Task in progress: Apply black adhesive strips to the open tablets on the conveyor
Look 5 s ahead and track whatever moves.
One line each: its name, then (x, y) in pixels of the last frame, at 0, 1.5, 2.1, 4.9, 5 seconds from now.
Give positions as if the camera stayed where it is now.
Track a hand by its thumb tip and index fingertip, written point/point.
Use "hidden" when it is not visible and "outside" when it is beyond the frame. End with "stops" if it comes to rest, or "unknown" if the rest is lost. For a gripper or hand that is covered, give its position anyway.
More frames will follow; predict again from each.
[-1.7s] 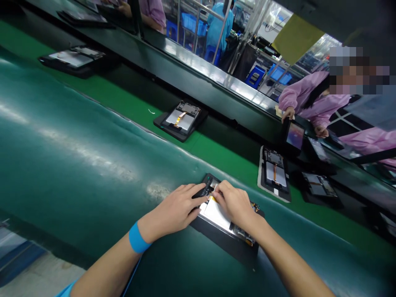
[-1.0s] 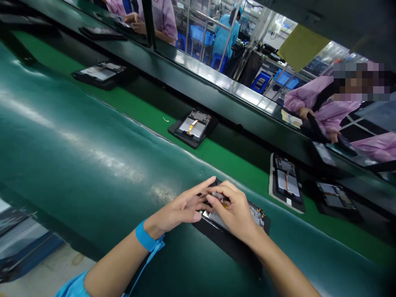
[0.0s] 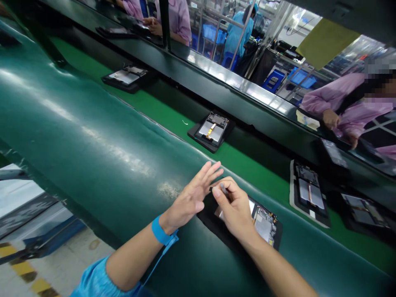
open tablet on black foam pad: (247, 221) (243, 220) (264, 172) (319, 184) (319, 184)
open tablet on white-taped pad: (309, 192) (309, 192) (309, 192) (290, 218) (267, 214)
small metal snips: (224, 191) (240, 195) (275, 193) hidden hidden
left hand: (206, 205)/(212, 164) (214, 213)/(227, 202) (213, 202)/(225, 188) unknown
right hand: (216, 187)/(217, 195) (235, 197)/(234, 192) (273, 196)/(273, 186) (322, 254)/(305, 244) (297, 254)/(283, 242)

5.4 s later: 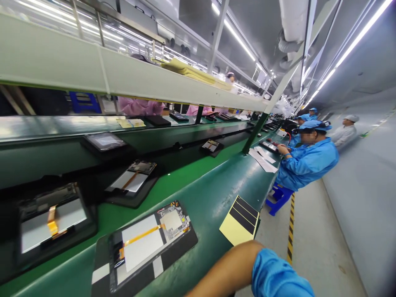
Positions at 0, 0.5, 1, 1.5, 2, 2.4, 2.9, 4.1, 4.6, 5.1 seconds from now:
open tablet on white-taped pad: (147, 243) (155, 246) outside outside stops

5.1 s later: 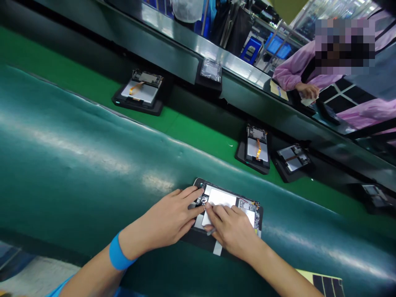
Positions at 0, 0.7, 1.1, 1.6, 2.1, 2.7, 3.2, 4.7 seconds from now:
yellow sheet of black strips: (322, 285) (322, 285) (322, 285) (322, 285) (306, 292) (297, 286) (288, 278) (286, 274)
small metal snips: hidden hidden hidden (288, 257) outside outside hidden hidden
left hand: (191, 217)/(208, 208) (189, 223)/(208, 207) (189, 221)/(206, 207) (190, 221)/(207, 206) outside (275, 292)/(289, 282) outside/(290, 281) outside/(292, 279)
right hand: (209, 227)/(206, 206) (204, 237)/(205, 206) (208, 200)/(208, 200) (281, 250)/(277, 241) outside outside/(318, 291) (305, 269)/(297, 258) (307, 262)/(299, 260)

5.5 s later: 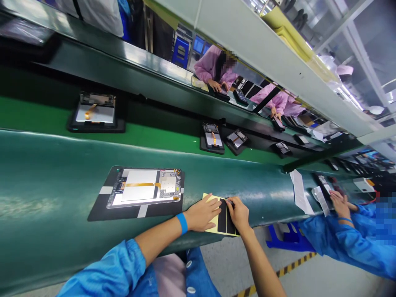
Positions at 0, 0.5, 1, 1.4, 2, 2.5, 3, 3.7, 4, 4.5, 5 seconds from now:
black adhesive strip: (230, 220) (228, 219) (232, 219) (254, 245) (220, 247) (186, 219) (173, 203) (147, 181) (144, 178) (132, 177) (89, 171)
small metal snips: hidden hidden (243, 225) (269, 257) (237, 227) (209, 201) (206, 195) (216, 186) (199, 183) (183, 181) (186, 173)
left hand: (217, 227)/(221, 211) (217, 227)/(221, 211) (217, 226)/(221, 211) (217, 226)/(222, 212) (215, 201)/(240, 211) (196, 193)/(220, 204) (195, 198)/(212, 199) (163, 165)/(184, 163) (148, 163)/(168, 161) (134, 163)/(154, 160) (110, 159)/(129, 156)
right hand: (228, 201)/(227, 201) (231, 207)/(228, 208) (243, 222)/(240, 225) (266, 246)/(263, 249) (234, 225)/(228, 229) (207, 195)/(205, 198) (202, 189)/(200, 190) (210, 182)/(207, 183) (193, 184)/(191, 181) (174, 181)/(177, 185) (177, 170)/(180, 178)

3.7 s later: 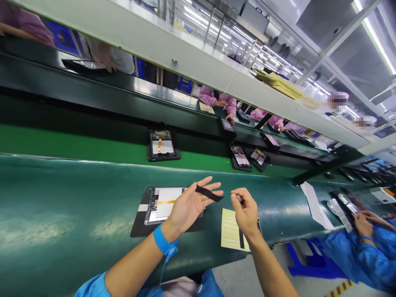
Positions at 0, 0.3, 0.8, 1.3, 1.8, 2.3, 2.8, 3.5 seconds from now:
open tablet on white-taped pad: (168, 209) (168, 209) (168, 209) (168, 209) (175, 209) (140, 146) stops
black adhesive strip: (209, 193) (200, 192) (191, 192) (169, 189) (116, 204) hidden hidden hidden
small metal snips: (239, 198) (225, 197) (212, 195) (212, 188) (181, 196) hidden hidden hidden
left hand: (199, 181)/(213, 179) (186, 180)/(201, 178) (177, 181)/(190, 178) (159, 179)/(171, 175) (138, 203)/(143, 191) (143, 227)/(148, 209) (149, 221)/(156, 206) (152, 222)/(159, 206)
right hand: (234, 195)/(231, 196) (220, 197)/(217, 195) (205, 195)/(206, 199) (205, 186)/(206, 193) (175, 198)/(179, 203) (161, 203)/(165, 203) (160, 202)/(164, 201) (162, 200)/(165, 201)

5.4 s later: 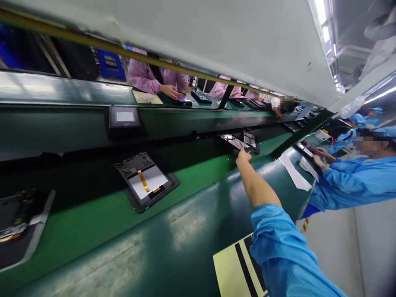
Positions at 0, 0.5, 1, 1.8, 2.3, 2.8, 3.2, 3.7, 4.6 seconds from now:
open tablet on black foam pad: (234, 144) (245, 159) (257, 191) stops
open tablet on black foam pad: (145, 179) (145, 179) (145, 179) (164, 179) (160, 222) outside outside outside outside
black adhesive strip: hidden hidden outside (151, 210) (107, 280) hidden outside outside hidden
right hand: (240, 147)/(242, 149) (256, 163)/(256, 164) (285, 194)/(297, 193) (186, 172)/(194, 164) (184, 211)/(199, 186) (179, 291)/(179, 242) (191, 238)/(192, 211) outside/(182, 273) outside

